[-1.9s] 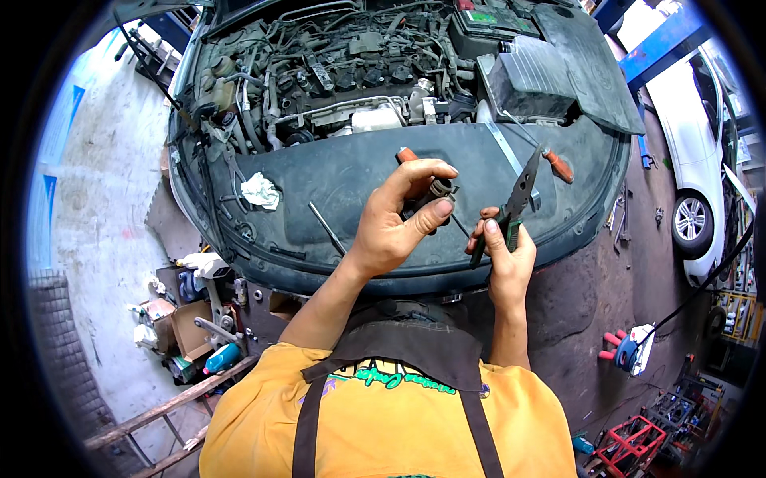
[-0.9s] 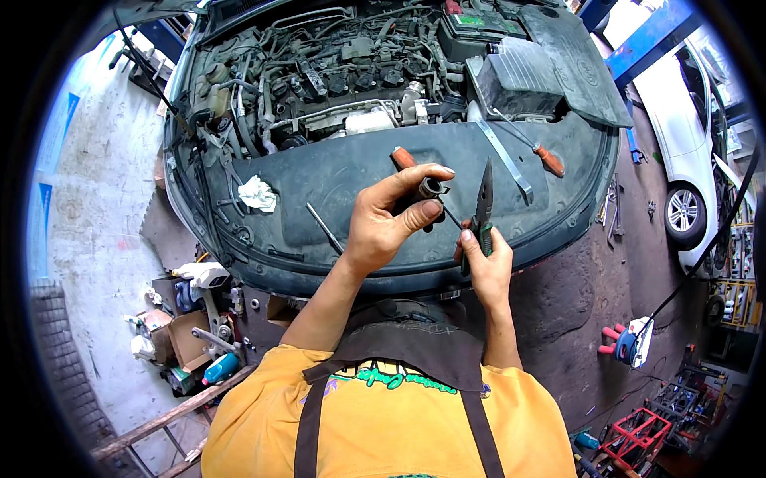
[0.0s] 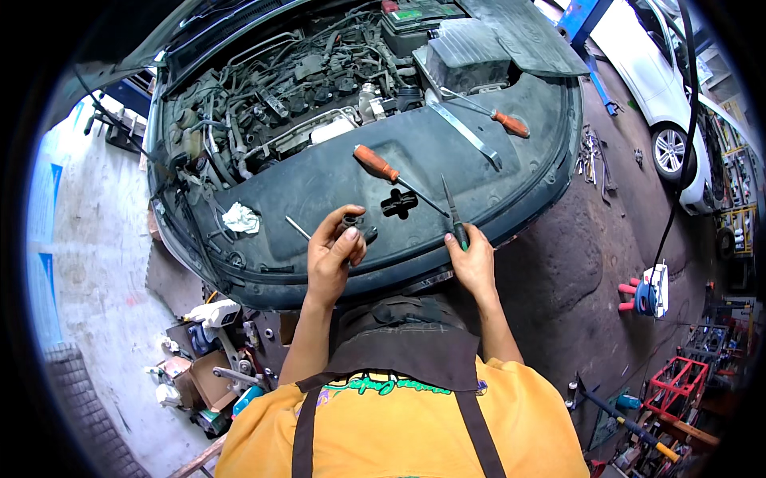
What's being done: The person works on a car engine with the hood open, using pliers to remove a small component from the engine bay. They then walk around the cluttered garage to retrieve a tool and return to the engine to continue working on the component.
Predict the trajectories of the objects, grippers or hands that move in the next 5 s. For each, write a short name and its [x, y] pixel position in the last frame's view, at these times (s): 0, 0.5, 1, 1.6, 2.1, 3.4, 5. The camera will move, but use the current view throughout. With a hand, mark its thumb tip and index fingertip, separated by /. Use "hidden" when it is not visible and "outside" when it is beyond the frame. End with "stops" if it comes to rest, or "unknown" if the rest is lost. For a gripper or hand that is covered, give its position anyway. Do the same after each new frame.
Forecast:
green-handled long-nose pliers: [456, 222] [440, 152] [453, 281] [523, 382] [540, 449] [642, 380] [681, 401]
short black rubber hose: [348, 227] [309, 267] [373, 276] [491, 372] [530, 439] hidden [687, 398]
metal spring hose clamp: [352, 221] [310, 264] [379, 273] hidden hidden hidden hidden
left hand: [353, 230]/[361, 210] [310, 273]/[321, 252] [376, 274]/[389, 269] [501, 373]/[505, 362] [527, 446]/[529, 438] [644, 375]/[639, 372] [688, 402]/[684, 402]
right hand: [450, 235]/[463, 225] [442, 169]/[458, 155] [450, 287]/[441, 283] [504, 396]/[505, 378] [531, 449]/[535, 446] [641, 380]/[640, 379] [682, 400]/[679, 401]

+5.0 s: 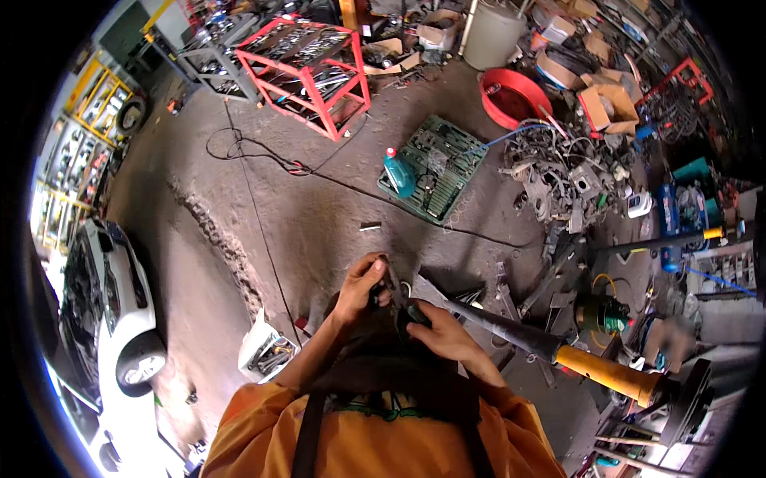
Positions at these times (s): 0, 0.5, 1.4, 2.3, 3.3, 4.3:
green-handled long-nose pliers: [403, 304] [488, 241] [499, 177] [524, 191] [527, 185] [517, 182]
short black rubber hose: [378, 284] [481, 217] [499, 143] [529, 155] [525, 148] [519, 144]
left hand: [380, 262]/[388, 262] [496, 211]/[494, 218] [512, 140]/[508, 150] [544, 153]/[539, 164] [541, 146]/[540, 153] [533, 143]/[532, 152]
right hand: [408, 326]/[406, 309] [479, 258]/[478, 249] [486, 185]/[487, 180] [511, 196]/[513, 193] [517, 200]/[515, 188] [501, 196]/[504, 183]

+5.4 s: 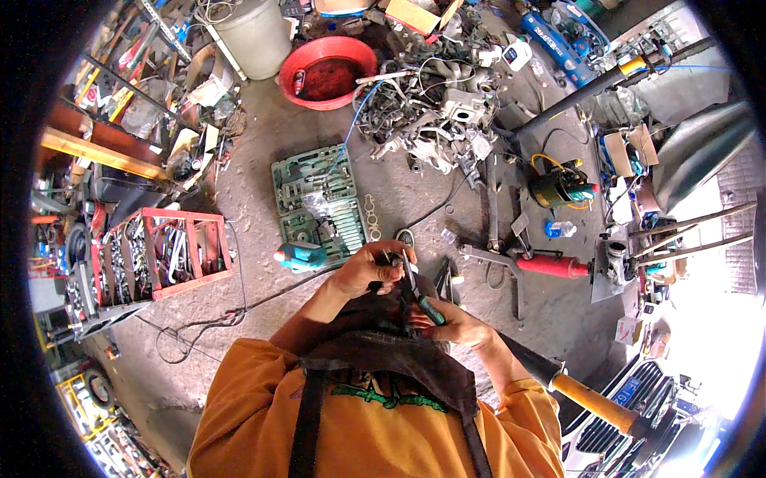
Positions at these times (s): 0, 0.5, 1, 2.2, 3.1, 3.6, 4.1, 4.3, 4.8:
green-handled long-nose pliers: [416, 293] [410, 298] [411, 289] [419, 296] [428, 299] [428, 303] stops
short black rubber hose: [383, 259] [384, 265] [384, 255] [375, 257] [389, 271] [391, 277] stops
left hand: [397, 277]/[410, 259] [395, 277]/[410, 266] [402, 266]/[405, 253] [398, 269]/[392, 265] [406, 289]/[399, 281] [412, 297]/[403, 289] [418, 298]/[404, 288] [418, 299]/[407, 289] [416, 291]/[415, 286]
right hand: [423, 339]/[407, 310] [412, 341]/[401, 305] [412, 331]/[409, 290] [434, 337]/[417, 306] [446, 335]/[427, 315] [441, 341]/[423, 320] stops

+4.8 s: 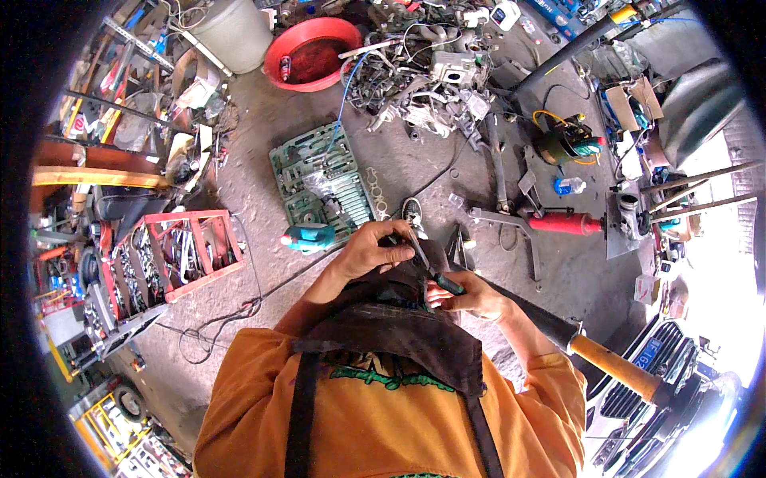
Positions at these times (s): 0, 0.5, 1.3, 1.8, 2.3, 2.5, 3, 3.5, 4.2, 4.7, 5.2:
green-handled long-nose pliers: [431, 271] [433, 273] [434, 275] [434, 276] [437, 271] [444, 262] [446, 255] [436, 245] [408, 225] [395, 216] [392, 216]
short black rubber hose: [390, 241] [397, 242] [399, 241] [397, 241] [398, 239] [403, 224] [405, 219] [392, 216] hidden hidden hidden
metal spring hose clamp: hidden hidden hidden hidden hidden [426, 234] [428, 218] hidden hidden hidden hidden
left hand: [413, 253]/[413, 249] [419, 251]/[417, 250] [420, 252]/[417, 250] [419, 253]/[417, 251] [419, 249]/[419, 249] [424, 229]/[426, 231] [426, 209]/[424, 223] [413, 214]/[420, 214] [393, 213]/[396, 212] [395, 209]/[397, 216] [398, 230]/[401, 234]
right hand: [443, 310]/[425, 287] [442, 313]/[427, 294] [442, 311]/[432, 300] [440, 311]/[431, 301] [444, 307]/[430, 293] [453, 297]/[435, 278] [461, 292]/[431, 265] [455, 284]/[440, 261] [376, 235]/[382, 218] [386, 236]/[394, 214] [384, 243]/[382, 235]

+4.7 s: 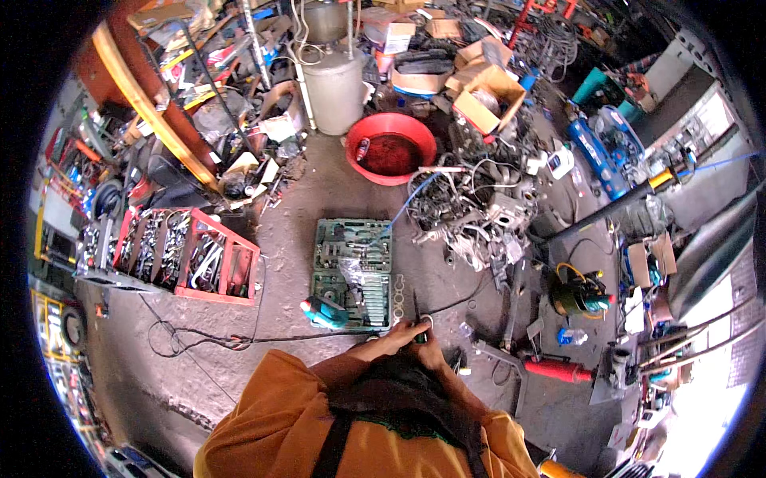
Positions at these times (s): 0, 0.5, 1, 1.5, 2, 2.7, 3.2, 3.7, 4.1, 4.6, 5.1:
green-handled long-nose pliers: [420, 330] [419, 329] [417, 328] [415, 327] [410, 321] [402, 310] [391, 328] [390, 323] [383, 308] [370, 309] [368, 309]
short black rubber hose: hidden hidden hidden hidden hidden hidden [355, 311] [352, 318] [345, 308] [336, 307] [334, 308]
metal spring hose clamp: hidden hidden hidden hidden hidden hidden hidden [358, 303] [352, 290] [338, 286] [340, 286]
left hand: [426, 325]/[422, 330] [423, 342]/[422, 346] [409, 352]/[427, 336] [425, 348]/[429, 345] [418, 343]/[418, 346] [386, 299]/[396, 307] [365, 301]/[365, 298] [362, 307]/[361, 303] [354, 294]/[357, 292] [339, 290]/[345, 285] [340, 290]/[349, 284]
right hand: [407, 344]/[419, 328] [405, 348]/[405, 342] [407, 345]/[409, 338] [408, 350]/[405, 338] [403, 352]/[402, 346] [405, 341]/[400, 317] [427, 357]/[398, 348] [433, 351]/[400, 343] [423, 346]/[391, 331] [407, 347]/[376, 329] [404, 352]/[372, 324]

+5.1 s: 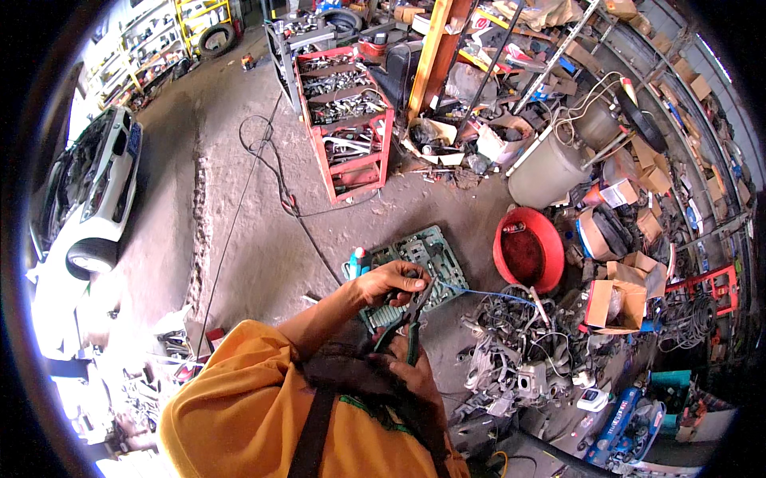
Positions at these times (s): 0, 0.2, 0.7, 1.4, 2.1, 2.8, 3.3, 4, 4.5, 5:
green-handled long-nose pliers: [413, 313] [412, 314] [422, 316] [458, 278] [503, 298] [502, 294] [495, 300] [443, 310] [427, 326] [434, 314]
short black rubber hose: [401, 283] [400, 274] [386, 253] [411, 266] [444, 296] [442, 298] [439, 296] hidden hidden hidden
metal spring hose clamp: [424, 280] [419, 265] [407, 224] [431, 250] [416, 238] [420, 254] [427, 253] [420, 247] [418, 251] [414, 260]
left hand: [423, 281]/[427, 285] [417, 257]/[424, 267] [393, 225]/[405, 223] [429, 258]/[430, 252] [403, 238]/[413, 231] [410, 264]/[419, 246] [418, 262]/[431, 245] [417, 261]/[422, 227] [416, 268]/[422, 242] [411, 268]/[415, 252]
right hand: [391, 363]/[399, 323] [392, 365]/[401, 323] [399, 372]/[408, 322] [408, 296]/[437, 280] [440, 310]/[472, 293] [442, 310]/[476, 292] [435, 307]/[475, 293] [422, 335]/[427, 320] [416, 362]/[412, 342] [415, 345]/[437, 314]

